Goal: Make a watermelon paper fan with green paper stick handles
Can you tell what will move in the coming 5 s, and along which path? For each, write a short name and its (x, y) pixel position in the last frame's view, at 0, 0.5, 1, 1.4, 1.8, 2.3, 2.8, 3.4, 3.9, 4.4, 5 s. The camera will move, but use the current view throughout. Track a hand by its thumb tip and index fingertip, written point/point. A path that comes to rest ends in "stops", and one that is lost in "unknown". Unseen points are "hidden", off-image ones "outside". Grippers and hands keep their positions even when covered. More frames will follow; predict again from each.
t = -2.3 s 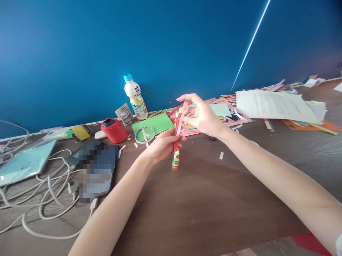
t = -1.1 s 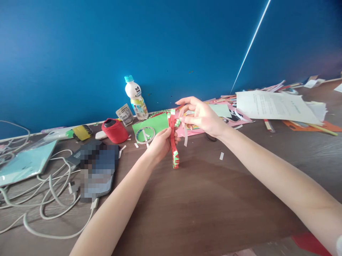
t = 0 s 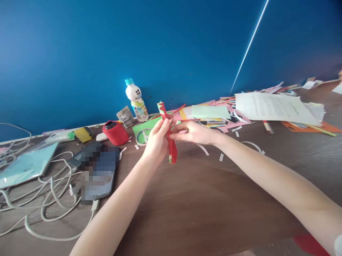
red and green pleated watermelon paper fan: (169, 134) (170, 132) (173, 135) (174, 136) (175, 136) (177, 136) (180, 134) (176, 134) (182, 134) (192, 137) (191, 139)
strip of white double-sided tape: (200, 146) (203, 145) (209, 143) (206, 143) (206, 143) (205, 142) (209, 140) (196, 136) stops
left hand: (169, 119)/(172, 118) (168, 118)/(168, 114) (164, 120)/(161, 121) (168, 123)/(161, 125) (167, 122)/(159, 125) (168, 122)/(164, 124) (167, 122)/(168, 121) (162, 124)/(164, 124) (173, 126)/(175, 125) (179, 125)/(180, 127) (176, 125)/(183, 129)
right hand: (172, 139)/(172, 140) (175, 137)/(176, 139) (181, 142)/(181, 142) (178, 140)/(179, 142) (177, 140)/(179, 141) (179, 139)/(180, 141) (181, 139)/(180, 140) (188, 129)/(171, 111) (181, 130)/(174, 112) (176, 132)/(177, 130) (177, 130)/(176, 130)

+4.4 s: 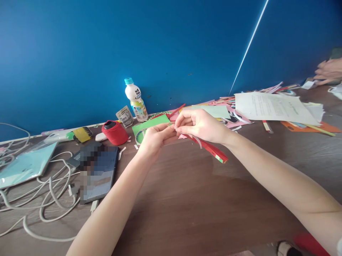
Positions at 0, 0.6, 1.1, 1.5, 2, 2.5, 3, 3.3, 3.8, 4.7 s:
strip of white double-sided tape: (194, 137) (196, 138) (195, 137) (196, 137) (196, 137) (197, 136) (199, 137) (198, 137) (196, 137) (182, 130)
left hand: (178, 125)/(179, 127) (176, 125)/(182, 129) (175, 125)/(183, 128) (177, 124)/(185, 128) (180, 124)/(186, 128) (179, 122)/(188, 126) (182, 128)/(190, 125) (181, 128)/(191, 125) (184, 128)/(190, 125) (172, 122)/(177, 122)
right hand: (176, 132)/(177, 130) (176, 130)/(176, 129) (176, 129)/(185, 124) (178, 129)/(189, 122) (179, 128)/(189, 121) (184, 127)/(191, 121) (183, 128)/(192, 122) (182, 128)/(192, 123) (181, 128)/(188, 123) (184, 130)/(186, 126)

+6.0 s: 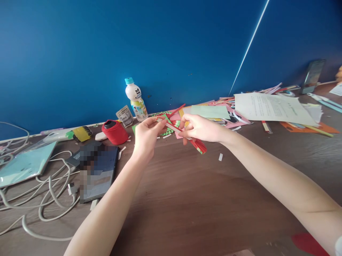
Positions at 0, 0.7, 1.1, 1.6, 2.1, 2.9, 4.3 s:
strip of white double-sided tape: (174, 128) (172, 126) (171, 126) (181, 124) (181, 123) (180, 123) (167, 121)
left hand: (169, 120)/(167, 120) (164, 118)/(163, 118) (162, 117)/(160, 119) (168, 120)/(167, 120) (180, 132)/(179, 133) (177, 131)/(179, 133) (170, 121)/(171, 121)
right hand: (178, 135)/(183, 130) (181, 133)/(183, 136) (179, 137)/(183, 137) (182, 138)/(185, 129) (182, 138)/(185, 127) (181, 137)/(185, 127) (177, 135)/(181, 135)

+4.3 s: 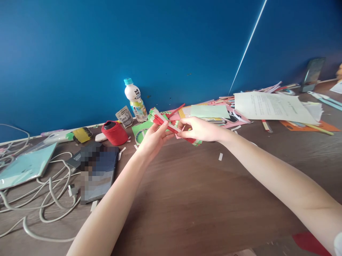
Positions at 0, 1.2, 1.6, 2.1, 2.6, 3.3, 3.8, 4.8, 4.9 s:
red and green pleated watermelon paper fan: (176, 131) (176, 129) (176, 132) (175, 138) (173, 139) (173, 140) (173, 138) (173, 133) (173, 133)
strip of white double-sided tape: (166, 122) (168, 124) (166, 124) (167, 129) (164, 130) (163, 130) (162, 128) (152, 125) (152, 126)
left hand: (169, 121)/(170, 122) (166, 121)/(172, 120) (164, 119)/(170, 122) (160, 119)/(165, 123) (153, 115)/(160, 120) (152, 115)/(158, 119) (149, 111)/(157, 116) (173, 134)/(173, 136) (173, 135)/(173, 137)
right hand: (176, 136)/(180, 135) (173, 130)/(187, 135) (176, 134)/(179, 138) (178, 142)/(179, 144) (183, 151)/(175, 147) (176, 144)/(174, 149) (176, 142)/(174, 146) (180, 135)/(179, 129) (180, 136)/(180, 129)

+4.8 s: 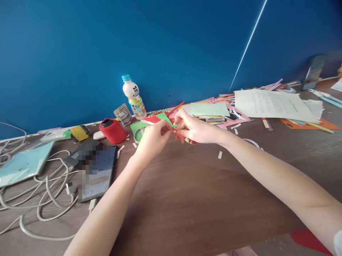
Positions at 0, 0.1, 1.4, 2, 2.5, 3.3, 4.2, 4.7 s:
red and green pleated watermelon paper fan: (172, 131) (172, 131) (174, 134) (175, 134) (175, 132) (186, 124) (173, 122) (173, 123)
left hand: (171, 132)/(171, 134) (171, 133)/(172, 135) (172, 134)/(174, 138) (173, 134)/(174, 138) (172, 133)/(173, 136) (129, 128)/(131, 128) (169, 119)/(169, 122) (170, 120)/(170, 122)
right hand: (179, 133)/(178, 126) (179, 133)/(178, 127) (180, 135)/(180, 128) (179, 134)/(180, 127) (182, 133)/(181, 126) (191, 128)/(191, 120) (180, 123)/(177, 120) (178, 127)/(174, 122)

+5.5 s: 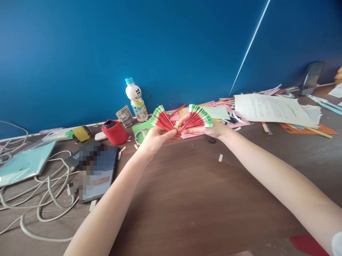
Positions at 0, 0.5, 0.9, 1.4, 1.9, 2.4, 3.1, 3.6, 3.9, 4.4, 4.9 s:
red and green pleated watermelon paper fan: (178, 132) (177, 132) (175, 132) (175, 136) (177, 144) (172, 129) (171, 128) (171, 128) (174, 135) stops
left hand: (180, 131)/(179, 132) (178, 131)/(178, 134) (177, 131)/(175, 133) (178, 136)/(176, 137) (181, 144)/(180, 144) (176, 131)/(173, 130) (171, 127)/(169, 129) (165, 124)/(166, 126) (174, 130)/(172, 130) (172, 129)/(173, 128) (164, 132)/(165, 127)
right hand: (185, 134)/(179, 126) (191, 128)/(187, 111) (195, 123)/(189, 111) (194, 125)/(193, 118) (195, 129)/(192, 124) (196, 124)/(198, 117) (196, 126)/(197, 119) (196, 125)/(197, 120) (196, 127)/(195, 121) (195, 128)/(193, 122) (194, 138)/(195, 135)

